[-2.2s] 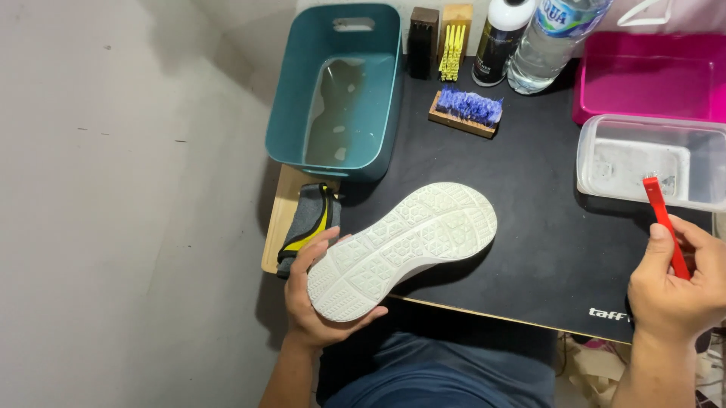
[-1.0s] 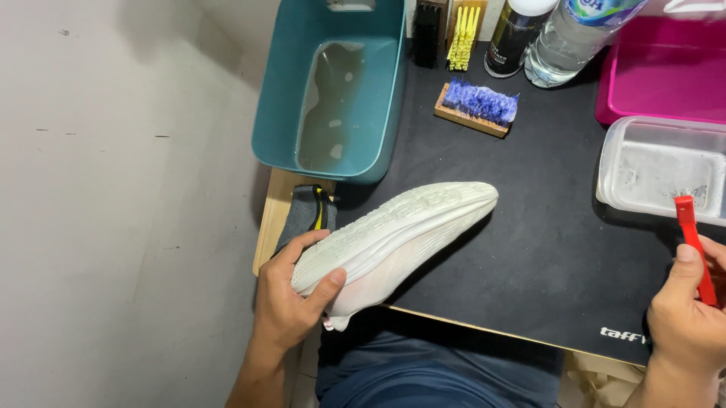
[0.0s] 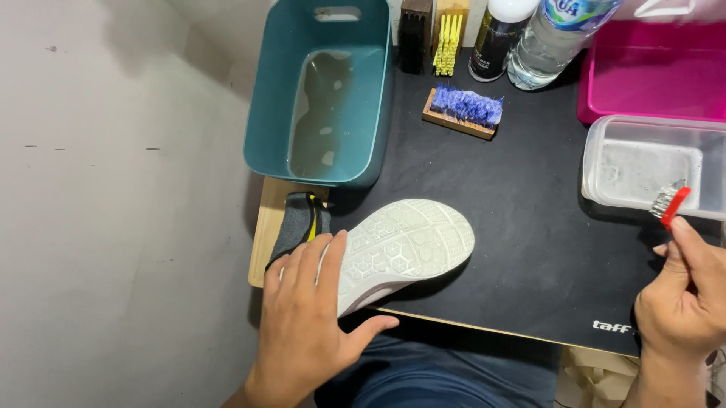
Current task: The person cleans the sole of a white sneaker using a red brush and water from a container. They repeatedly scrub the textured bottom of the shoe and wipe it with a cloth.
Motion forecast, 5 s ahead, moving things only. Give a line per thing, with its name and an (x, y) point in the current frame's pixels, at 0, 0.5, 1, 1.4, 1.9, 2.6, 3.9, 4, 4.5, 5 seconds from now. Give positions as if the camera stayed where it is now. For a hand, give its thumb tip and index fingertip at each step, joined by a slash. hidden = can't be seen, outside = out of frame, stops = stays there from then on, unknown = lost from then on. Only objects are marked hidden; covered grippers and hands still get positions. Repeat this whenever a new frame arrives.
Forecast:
white sneaker: (377, 257) (382, 266) (382, 269) (381, 270) (382, 273) (384, 275) stops
red long-handled brush: (678, 236) (500, 278) (494, 274) (492, 269) (508, 279) (496, 261) (520, 274) (510, 252) (539, 259) (513, 241)
left hand: (396, 319)/(342, 238) (414, 288)/(387, 227) (413, 290)/(390, 231) (415, 291)/(388, 231) (415, 291)/(390, 232) (417, 294)/(392, 236) stops
right hand: (682, 236)/(679, 224) (530, 305)/(485, 260) (510, 301)/(477, 255) (506, 303)/(474, 251) (519, 309)/(490, 252) (505, 286)/(478, 239) (524, 300)/(491, 245) (524, 282)/(485, 233) (549, 274)/(505, 243) (510, 249)/(474, 240)

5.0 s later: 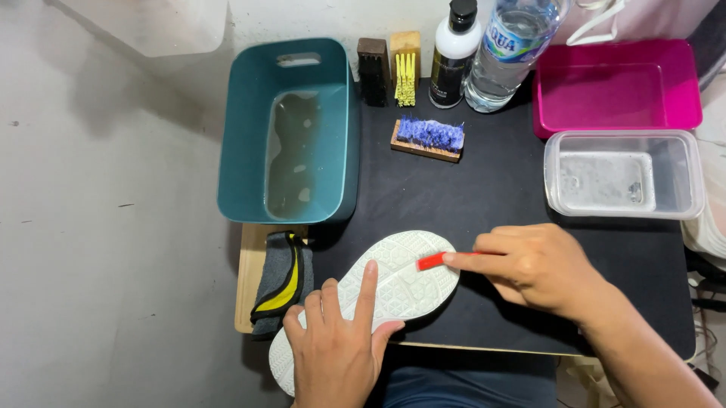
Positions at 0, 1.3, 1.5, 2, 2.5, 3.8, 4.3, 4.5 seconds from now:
red long-handled brush: (482, 255) (511, 251) (525, 251) (515, 270) (517, 270) (502, 346) (647, 193) (609, 181)
right hand: (480, 263)/(445, 259) (514, 257)/(470, 250) (519, 261)/(492, 246) (513, 268)/(492, 247) (499, 275)/(496, 265) (485, 358)/(489, 345) (655, 203)/(644, 182) (626, 187)/(602, 178)

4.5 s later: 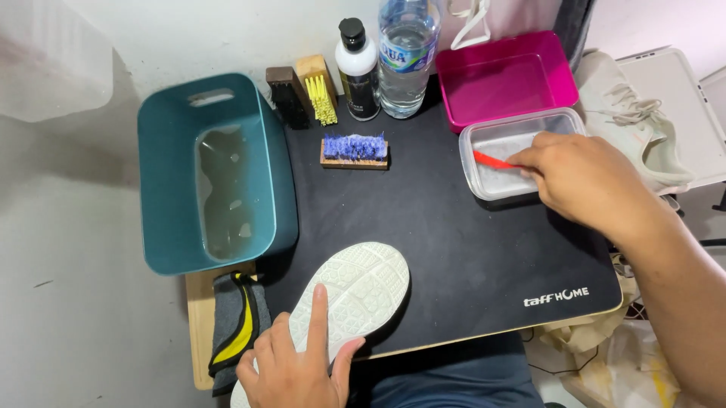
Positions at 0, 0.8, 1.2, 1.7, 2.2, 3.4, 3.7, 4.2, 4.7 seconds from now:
white sneaker: (322, 328) (322, 330) (322, 335) (325, 344) (324, 340) (324, 345) stops
red long-handled brush: (520, 167) (560, 192) (564, 213) (414, 287) (418, 277) (429, 291) (411, 287) (404, 283) (405, 292)
left hand: (362, 334)/(317, 288) (362, 334)/(316, 290) (358, 339)/(290, 299) (364, 352)/(299, 318) stops
right hand: (533, 170)/(514, 165) (570, 194)/(561, 181) (564, 213)/(561, 201) (389, 299)/(391, 299) (386, 300)/(393, 293) (431, 299)/(383, 278) (416, 298)/(367, 273) (406, 298)/(361, 271) (402, 303)/(366, 273)

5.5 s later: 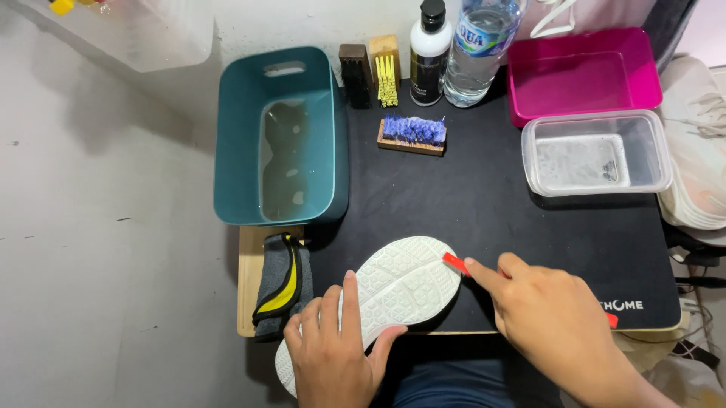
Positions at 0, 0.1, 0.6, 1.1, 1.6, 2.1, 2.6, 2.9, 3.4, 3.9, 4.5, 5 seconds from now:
white sneaker: (370, 308) (369, 306) (372, 307) (374, 308) (374, 304) (374, 308) (369, 308) (367, 308) (367, 314) (368, 313) (362, 307) (386, 288)
red long-handled brush: (523, 288) (504, 264) (513, 284) (496, 269) (499, 249) (519, 279) (523, 344) (500, 356) (496, 356) (501, 331) (532, 312) (467, 294)
left hand: (406, 321)/(349, 277) (406, 321)/(349, 277) (406, 320)/(350, 276) (408, 322)/(351, 278) (408, 321)/(352, 275) (407, 321)/(352, 275) (402, 323)/(347, 277) (400, 322)/(344, 275) (400, 325)/(344, 278) (401, 327)/(346, 279) (368, 347)/(339, 279) (393, 322)/(362, 273)
right hand: (502, 291)/(467, 254) (486, 278)/(454, 244) (497, 289)/(465, 255) (482, 278)/(446, 267) (482, 261)/(454, 252) (507, 286)/(469, 262) (508, 347)/(477, 305) (492, 359)/(461, 310) (478, 353)/(451, 325) (482, 337)/(454, 320) (516, 313)/(481, 296) (467, 301)/(427, 262)

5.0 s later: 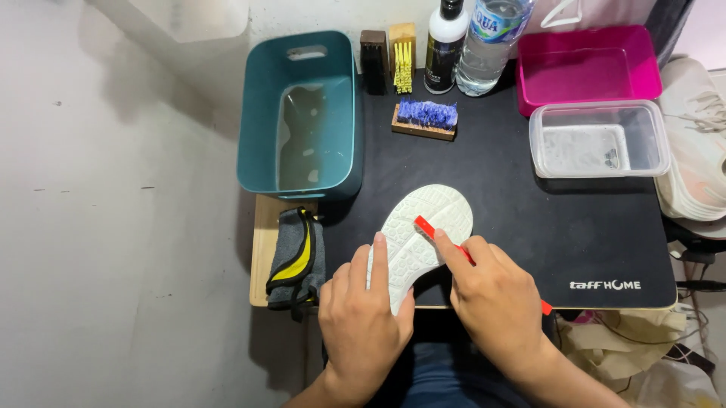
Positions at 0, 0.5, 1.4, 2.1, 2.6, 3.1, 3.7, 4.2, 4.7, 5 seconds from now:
red long-handled brush: (478, 263) (491, 276) (504, 296) (468, 292) (445, 275) (469, 216) (446, 232) (453, 290) (448, 283) (508, 304)
left hand: (406, 289)/(380, 239) (409, 289)/(380, 238) (410, 315)/(360, 248) (402, 309)/(358, 254) (404, 309)/(360, 253) (403, 309)/(359, 250) (402, 309)/(357, 250) (397, 329)/(352, 261) (412, 325)/(358, 264) (414, 323)/(351, 264)
right hand: (477, 270)/(441, 232) (485, 278)/(452, 241) (494, 296)/(457, 259) (465, 301)/(431, 259) (438, 279)/(403, 276) (462, 226)/(420, 235) (445, 236)/(406, 245) (449, 291)/(410, 275) (451, 288)/(405, 264) (494, 304)/(452, 274)

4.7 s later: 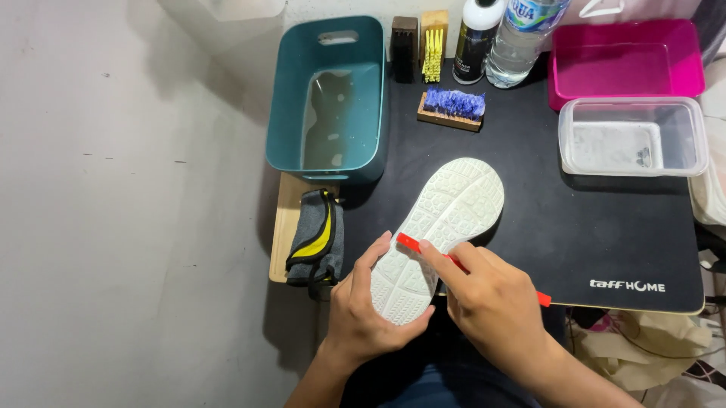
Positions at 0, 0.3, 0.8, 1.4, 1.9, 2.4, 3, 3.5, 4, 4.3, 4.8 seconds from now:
white sneaker: (436, 236) (429, 236) (437, 230) (435, 230) (434, 231) (444, 217) (459, 180) (461, 180) (461, 181) (466, 183) (471, 183)
red long-handled brush: (470, 269) (529, 294) (489, 221) (460, 266) (451, 296) (513, 280) (478, 254) (496, 245) (506, 232) (532, 226) (538, 222)
left hand: (431, 308)/(383, 244) (434, 306)/(376, 243) (442, 297)/(379, 237) (445, 300)/(370, 235) (444, 300)/(369, 238) (449, 284)/(379, 218) (450, 246)/(393, 178) (456, 248)/(400, 180) (452, 242)/(404, 184) (455, 242)/(411, 185) (458, 244)/(416, 184)
right hand: (472, 275)/(428, 247) (514, 294)/(474, 261) (464, 238)/(435, 239) (456, 269)/(419, 254) (450, 292)/(412, 269) (508, 273)/(466, 255) (465, 261)/(437, 245) (492, 249)/(458, 237) (498, 231)/(464, 219) (527, 227)/(487, 214) (531, 226)/(491, 209)

